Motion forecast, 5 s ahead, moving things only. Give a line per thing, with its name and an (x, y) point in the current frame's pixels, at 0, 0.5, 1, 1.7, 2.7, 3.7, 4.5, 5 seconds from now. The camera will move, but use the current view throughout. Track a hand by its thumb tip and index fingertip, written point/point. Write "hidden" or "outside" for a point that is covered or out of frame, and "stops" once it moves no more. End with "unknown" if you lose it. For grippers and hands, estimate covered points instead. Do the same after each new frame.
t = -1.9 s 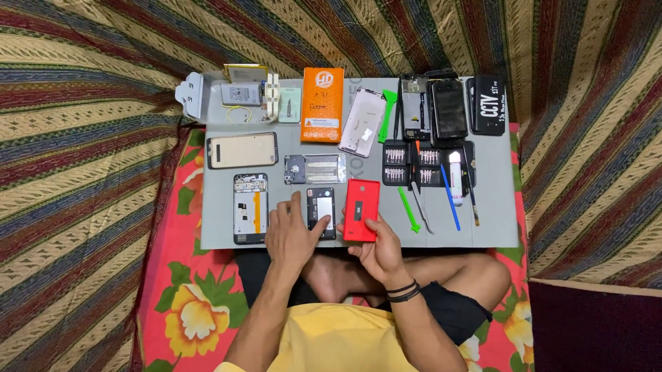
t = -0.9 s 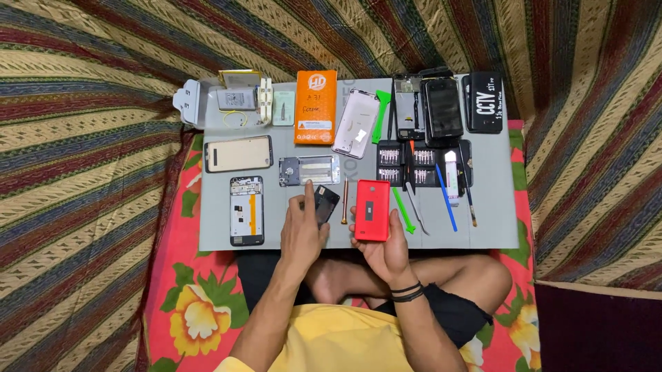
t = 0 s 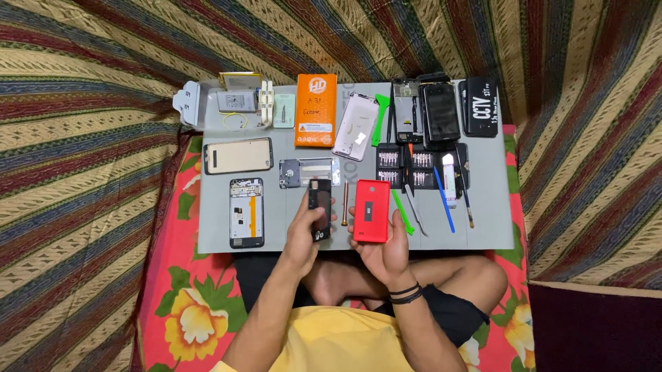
black smartphone body: (320, 210) (330, 211) (352, 210) (363, 212) (305, 213) (307, 220) (301, 220) (301, 220)
left hand: (321, 209)/(319, 182) (330, 205)/(334, 177) (343, 203)/(341, 181) (357, 205)/(353, 195) (293, 207)/(292, 200) (322, 221)/(292, 198) (371, 210)/(369, 206) (370, 211)/(374, 202)
right hand: (399, 209)/(364, 205) (397, 209)/(367, 202) (396, 212)/(372, 202) (392, 211)/(368, 208) (398, 208)/(371, 201) (395, 204)/(365, 199) (384, 209)/(359, 198) (386, 212)/(363, 200)

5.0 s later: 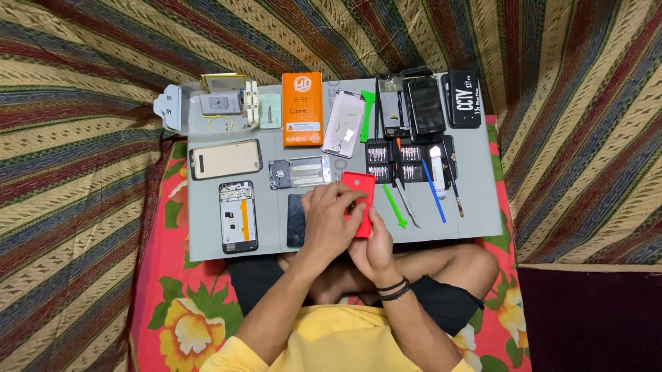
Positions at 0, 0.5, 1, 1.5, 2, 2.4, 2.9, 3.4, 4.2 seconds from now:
red phone back cover: (358, 203) (355, 205) (361, 206) (362, 207) (359, 209) (356, 212) (351, 228) (348, 225) (346, 229)
left hand: (363, 206)/(366, 197) (366, 209)/(364, 207) (365, 206)/(362, 203) (358, 204)/(360, 204) (363, 204)/(359, 204) (339, 192)/(341, 176) (312, 188)/(347, 182) (315, 187)/(341, 185) (321, 187)/(347, 188)
right hand: (377, 208)/(354, 197) (374, 215)/(359, 198) (380, 214)/(360, 202) (383, 213)/(360, 204) (378, 218)/(363, 201) (376, 216)/(358, 213) (365, 222)/(366, 244) (371, 219)/(364, 209) (358, 214)/(358, 209)

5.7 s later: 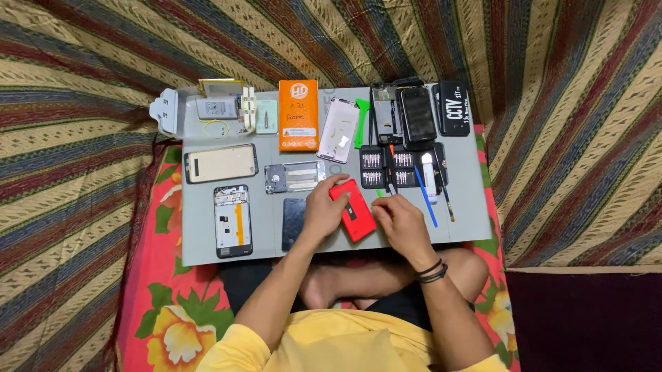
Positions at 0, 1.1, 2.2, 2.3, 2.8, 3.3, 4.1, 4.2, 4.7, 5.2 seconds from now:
flat metal pry tool with white label: (428, 177) (428, 177) (428, 177) (428, 177) (428, 177) (431, 174) (438, 197) (401, 209) (387, 196) (383, 200)
tiny red side button piece: hidden (388, 189) (355, 203) (356, 203) (370, 208) (368, 207) (351, 200) (351, 203) (361, 218) (366, 221)
left hand: (348, 196)/(348, 176) (366, 196)/(365, 183) (349, 202)/(349, 199) (351, 203)/(351, 199) (363, 208)/(363, 205) (362, 207)/(360, 204) (341, 201)/(340, 201) (344, 202)/(343, 201) (364, 223)/(356, 214) (369, 229)/(365, 208)
right hand: (374, 208)/(374, 206) (396, 189)/(395, 180) (428, 200)/(429, 197) (435, 212)/(437, 210) (436, 213)/(439, 210) (434, 191)/(442, 188) (425, 209)/(429, 195) (379, 215)/(380, 208) (369, 217)/(364, 213) (369, 220)/(366, 219)

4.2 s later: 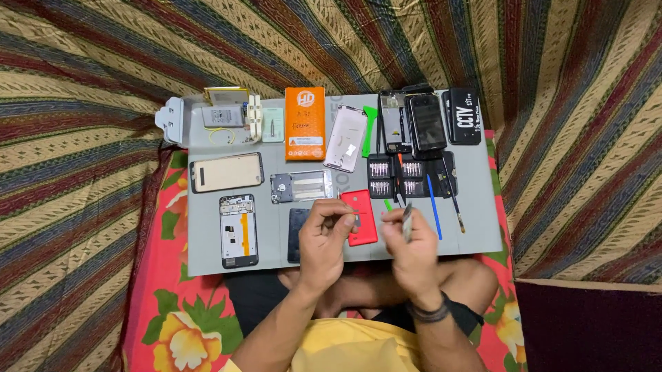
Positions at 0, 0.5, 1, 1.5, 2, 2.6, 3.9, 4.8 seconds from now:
flat metal pry tool with white label: (408, 221) (393, 208) (389, 212) (417, 212) (468, 238) (420, 237) (423, 234) (418, 235)
tiny red side button piece: (357, 215) (368, 231) (372, 234) (365, 229) stops
left hand: (351, 215)/(349, 214) (371, 237)/(363, 227) (375, 243)/(371, 222) (364, 238)/(359, 219) (363, 239)/(359, 218) (357, 237)/(357, 221) (362, 236)/(362, 217) (361, 234)/(361, 215)
right hand: (385, 227)/(386, 220) (375, 229)/(370, 225) (375, 232)/(372, 231) (424, 217)/(410, 213) (460, 233)/(449, 235) (414, 239)/(402, 227) (412, 229)/(396, 227) (404, 228)/(389, 227)

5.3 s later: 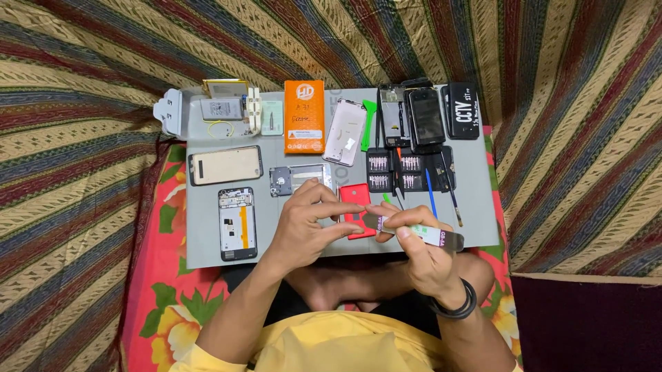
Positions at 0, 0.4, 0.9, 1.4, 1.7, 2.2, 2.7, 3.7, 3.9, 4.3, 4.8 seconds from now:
flat metal pry tool with white label: (414, 231) (414, 233) (407, 242) (406, 242) (412, 239) (460, 216) (415, 231) (426, 203) (426, 203) (431, 206) (431, 206)
tiny red side button piece: (363, 218) (362, 217) (362, 217) (362, 217) (362, 218) (366, 221) (370, 221) hidden hidden (341, 227) hidden
left hand: (359, 227)/(358, 209) (358, 227)/(357, 209) (358, 227)/(356, 209) (358, 227)/(356, 209) (360, 227)/(358, 210) (366, 233)/(361, 213) (369, 232)/(365, 210) (319, 230)/(321, 225) (317, 227)/(319, 225) (338, 225)/(337, 219) (336, 218)/(343, 232)
right hand: (398, 225)/(382, 226) (397, 225)/(381, 228) (394, 227)/(378, 231) (395, 227)/(379, 231) (398, 227)/(382, 234) (435, 207)/(438, 202) (380, 217)/(392, 216) (422, 206)/(429, 187) (418, 207)/(425, 195) (343, 234)/(344, 227) (366, 225)/(368, 225)

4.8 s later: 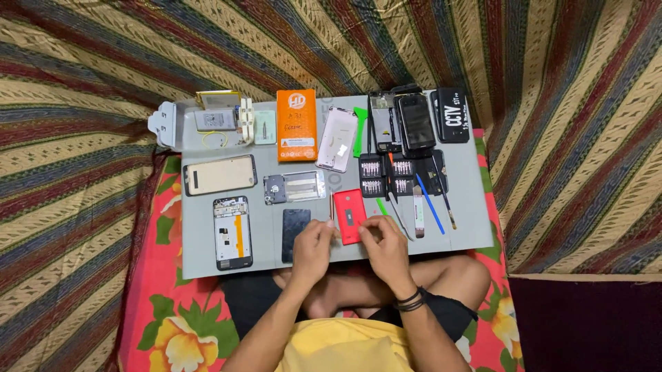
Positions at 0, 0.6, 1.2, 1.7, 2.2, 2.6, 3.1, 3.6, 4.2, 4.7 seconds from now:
red phone back cover: (351, 216) (352, 214) (340, 206) (338, 216) (335, 213) (328, 205) (307, 191) (311, 195) (314, 194) (325, 202)
tiny red side button piece: hidden hidden (378, 217) (366, 213) (361, 210) hidden hidden hidden hidden hidden
left hand: (331, 224)/(339, 237) (348, 231)/(341, 206) (327, 194)/(331, 185) (331, 200)/(335, 196) (331, 200)/(335, 195) (318, 193)/(325, 187) (297, 182)/(300, 177) (302, 182)/(306, 177) (304, 183)/(308, 177) (319, 188)/(324, 181)
right hand: (361, 229)/(363, 229) (360, 227)/(362, 225) (386, 216)/(381, 216) (375, 208)/(372, 214) (373, 205)/(369, 212) (377, 204)/(372, 202) (383, 214)/(381, 211) (381, 210)/(383, 208) (377, 208)/(381, 206) (348, 206)/(346, 206)

